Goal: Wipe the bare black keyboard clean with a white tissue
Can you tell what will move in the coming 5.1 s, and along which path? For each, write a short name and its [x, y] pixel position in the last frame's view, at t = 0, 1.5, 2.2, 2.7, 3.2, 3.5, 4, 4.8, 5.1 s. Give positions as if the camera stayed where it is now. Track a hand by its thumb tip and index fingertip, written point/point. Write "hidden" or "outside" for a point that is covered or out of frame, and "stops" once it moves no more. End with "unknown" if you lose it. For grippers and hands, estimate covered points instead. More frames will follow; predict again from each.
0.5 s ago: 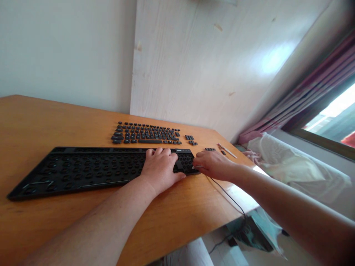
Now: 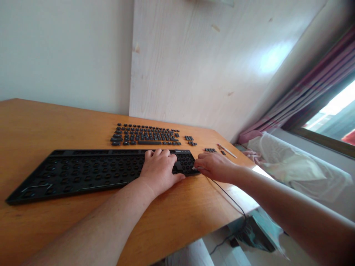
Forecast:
crumpled white tissue: [196, 168] [204, 179] [207, 183] [200, 175] [207, 180] [205, 168] [195, 155] [196, 158] [200, 164]
left hand: [184, 177]/[175, 163] [196, 157]/[188, 173] [199, 165]/[193, 173] [196, 156]/[185, 177] [199, 163]/[191, 173] [189, 160]/[184, 166] [175, 159]/[172, 161] [178, 165]/[171, 161] [181, 166]/[171, 159]
right hand: [199, 169]/[199, 171] [198, 170]/[197, 168] [197, 169]/[194, 179] [193, 172]/[191, 177] [198, 166]/[196, 169] [197, 160]/[197, 163] [196, 154]/[194, 154] [195, 158]/[195, 159] [199, 164]/[198, 166]

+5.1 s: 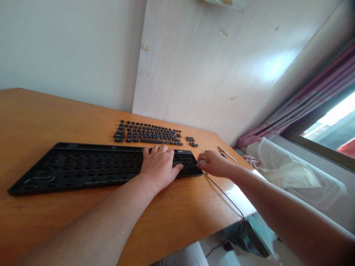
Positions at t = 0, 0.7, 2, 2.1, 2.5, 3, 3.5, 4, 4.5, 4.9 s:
crumpled white tissue: [202, 166] [197, 154] [201, 165] [202, 167] [204, 173] [195, 156] [195, 161] [199, 169] [201, 172] [192, 157]
left hand: [183, 166]/[173, 158] [187, 175]/[172, 154] [188, 175]/[172, 154] [188, 175]/[171, 154] [188, 175]/[171, 154] stops
right hand: [201, 165]/[200, 167] [197, 154]/[197, 153] [200, 164]/[200, 165] [201, 166]/[201, 166] [205, 171]/[204, 172] [194, 155]/[194, 156] [195, 160]/[195, 162] [199, 167]/[198, 168] [202, 170]/[202, 172] [192, 156]/[191, 156]

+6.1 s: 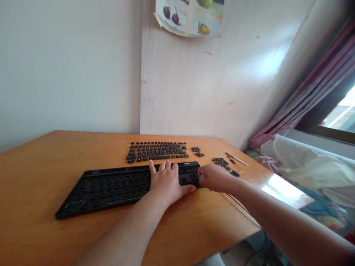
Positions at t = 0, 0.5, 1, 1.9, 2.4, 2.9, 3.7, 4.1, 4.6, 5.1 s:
crumpled white tissue: [201, 177] [204, 180] [199, 157] [195, 162] [194, 162] [189, 164] [193, 165] [192, 167] [194, 171] [198, 175]
right hand: [203, 181]/[202, 181] [205, 182]/[204, 184] [195, 154]/[198, 157] [195, 162]/[193, 164] [195, 162]/[193, 165] [192, 163]/[191, 165] [195, 166]/[191, 167] [194, 167]/[190, 168] [196, 173]/[194, 176] [200, 179]/[197, 182]

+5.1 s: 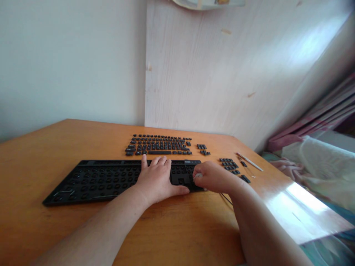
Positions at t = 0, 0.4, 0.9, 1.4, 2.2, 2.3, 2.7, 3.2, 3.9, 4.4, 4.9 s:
crumpled white tissue: [199, 177] [201, 179] [201, 176] [198, 176] [197, 178] [196, 179] [194, 172] [198, 178] [194, 174] [196, 173] [195, 169]
left hand: [189, 191]/[173, 162] [189, 191]/[173, 162] [190, 179]/[185, 165] [185, 167]/[183, 175] [187, 164]/[184, 170] [186, 163]/[181, 174] [183, 157]/[178, 175] [184, 163]/[183, 171] [182, 157]/[178, 174] [187, 163]/[184, 172] [180, 166]/[178, 169]
right hand: [200, 181]/[197, 185] [199, 180]/[197, 182] [193, 166]/[193, 168] [190, 165]/[188, 164] [187, 168]/[190, 175] [186, 169]/[190, 176] [182, 172]/[184, 169] [186, 166]/[185, 173] [183, 169]/[183, 169] [188, 163]/[188, 165] [193, 164]/[192, 165]

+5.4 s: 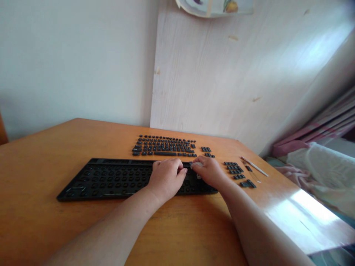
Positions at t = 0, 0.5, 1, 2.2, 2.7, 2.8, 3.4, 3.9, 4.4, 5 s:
crumpled white tissue: [197, 169] [198, 170] [198, 172] [197, 173] [200, 178] [201, 180] [205, 186] [206, 184] [199, 173] [200, 172]
left hand: [186, 170]/[182, 173] [186, 172]/[183, 174] [186, 172]/[182, 175] [187, 174]/[183, 174] [198, 195]/[184, 175] [196, 198]/[184, 175] stops
right hand: [195, 166]/[193, 167] [195, 168]/[194, 169] [195, 165]/[195, 167] [195, 168]/[193, 169] [196, 170]/[194, 174] [196, 172]/[194, 175] [201, 183]/[198, 186] [203, 181]/[200, 183] [196, 168]/[194, 169] [198, 166]/[196, 168]

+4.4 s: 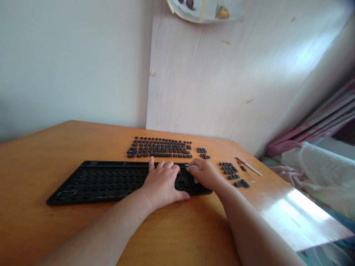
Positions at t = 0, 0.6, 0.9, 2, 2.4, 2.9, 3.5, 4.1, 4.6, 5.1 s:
crumpled white tissue: [194, 174] [195, 173] [194, 174] [196, 179] [203, 172] [197, 172] [195, 174] [200, 181] [202, 184] [202, 173]
left hand: [190, 198]/[179, 176] [189, 198]/[179, 176] [190, 198]/[179, 176] [183, 163]/[181, 173] [182, 166]/[181, 171] [179, 170]/[178, 173] [188, 185]/[181, 177] [183, 183]/[180, 177] stops
right hand: [191, 169]/[190, 170] [193, 167]/[192, 169] [190, 168]/[189, 170] [187, 165]/[184, 168] [194, 164]/[195, 166] [194, 168]/[194, 170] [194, 173]/[192, 175] [197, 180]/[195, 182] [200, 186]/[198, 190] [200, 167]/[200, 170]

